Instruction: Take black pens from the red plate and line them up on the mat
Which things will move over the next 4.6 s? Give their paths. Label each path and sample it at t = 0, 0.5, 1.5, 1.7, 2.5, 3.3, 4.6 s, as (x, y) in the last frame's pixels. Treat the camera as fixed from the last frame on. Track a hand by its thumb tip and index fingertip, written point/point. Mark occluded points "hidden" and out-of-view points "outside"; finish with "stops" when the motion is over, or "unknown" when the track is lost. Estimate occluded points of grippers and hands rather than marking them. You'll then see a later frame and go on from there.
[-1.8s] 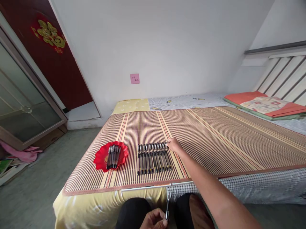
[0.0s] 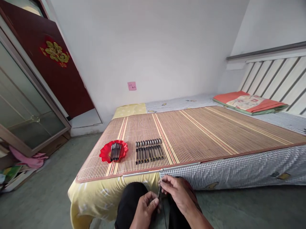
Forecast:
black pen: (159, 196) (158, 203) (157, 202) (158, 204) (153, 192) (155, 191) (170, 155)
thin pen refill with tip: hidden hidden hidden hidden (169, 186) (165, 186) (171, 157)
left hand: (160, 198)/(158, 204) (158, 194)/(162, 207) (159, 199)/(158, 204) (159, 196)/(161, 207) (163, 192)/(160, 196) (166, 194)/(162, 200) (140, 187)/(142, 186)
right hand: (159, 182)/(160, 185) (161, 186)/(161, 189) (159, 189)/(157, 192) (161, 188)/(159, 191) (177, 174)/(175, 173) (166, 176)/(164, 178) (167, 144)/(167, 146)

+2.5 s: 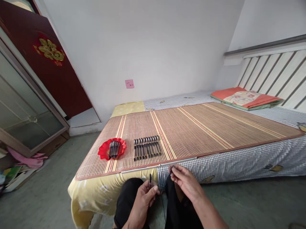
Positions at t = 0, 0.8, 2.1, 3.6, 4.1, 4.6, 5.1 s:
black pen: (150, 186) (152, 185) (167, 151) (161, 149) stops
thin pen refill with tip: (165, 180) (161, 180) (168, 153) (162, 149) stops
left hand: (159, 186)/(157, 190) (162, 188)/(158, 194) (138, 182)/(140, 182) stops
right hand: (173, 168)/(171, 167) (162, 170)/(160, 173) (164, 140)/(165, 142) (162, 148)/(161, 146) (162, 148)/(161, 146) (166, 149)/(164, 148) (165, 151)/(162, 149)

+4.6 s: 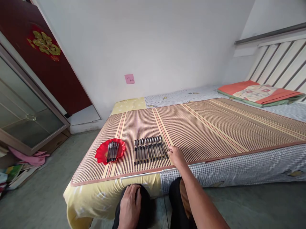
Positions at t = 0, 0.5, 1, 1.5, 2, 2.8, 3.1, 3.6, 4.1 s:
right hand: (170, 152)/(167, 149) (168, 153)/(165, 151) (171, 158)/(165, 153) (170, 158)/(165, 153) (168, 158)/(165, 151) (168, 151)/(165, 147) (169, 151)/(165, 147) (170, 152)/(166, 148) (169, 158)/(166, 150)

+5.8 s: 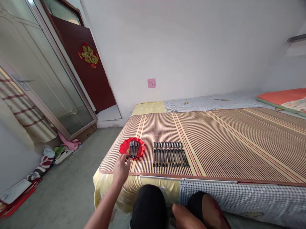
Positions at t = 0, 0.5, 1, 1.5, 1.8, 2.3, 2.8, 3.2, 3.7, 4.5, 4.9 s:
black pen: hidden hidden (140, 158) (175, 188) (179, 196) (161, 184) stops
clear and black pen cap: hidden hidden (140, 148) (177, 177) (183, 179) (193, 143) (184, 144) stops
left hand: (131, 158)/(132, 158) (133, 146)/(131, 143) (143, 157)/(139, 160) (178, 199)/(175, 195) (184, 205)/(177, 210) (161, 186)/(160, 188) stops

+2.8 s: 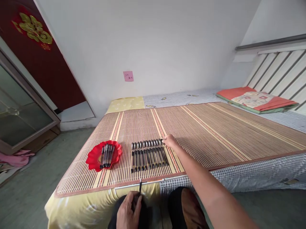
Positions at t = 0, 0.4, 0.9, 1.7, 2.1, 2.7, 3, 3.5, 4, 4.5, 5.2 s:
black pen: (140, 191) (140, 191) (140, 191) (140, 191) (140, 191) (140, 190) (140, 192) (151, 218) (155, 226) outside outside
left hand: (140, 197)/(140, 196) (140, 196)/(140, 197) (141, 196)/(141, 197) (141, 196)/(141, 197) (141, 196)/(141, 197) (140, 195)/(140, 196) (141, 198)/(140, 199) (152, 218)/(150, 218) outside outside outside
right hand: (163, 142)/(163, 143) (163, 141)/(162, 141) (165, 141)/(163, 141) (165, 141)/(163, 141) (163, 140)/(162, 138) (161, 141)/(161, 139) (143, 183)/(144, 185) (152, 204)/(157, 213) (159, 214)/(153, 215) (158, 217)/(156, 218) (161, 217)/(156, 217)

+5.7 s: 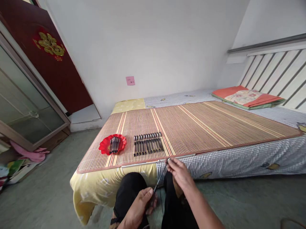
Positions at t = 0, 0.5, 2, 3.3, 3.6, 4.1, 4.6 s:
black pen: (152, 197) (151, 179) (165, 144) stops
thin pen refill with tip: (162, 174) (162, 173) (167, 145) stops
left hand: (154, 187)/(156, 199) (161, 179)/(157, 181) (135, 174)/(137, 173) stops
right hand: (169, 160)/(167, 160) (166, 162)/(163, 163) (162, 136)/(162, 137) (167, 145)/(166, 146) stops

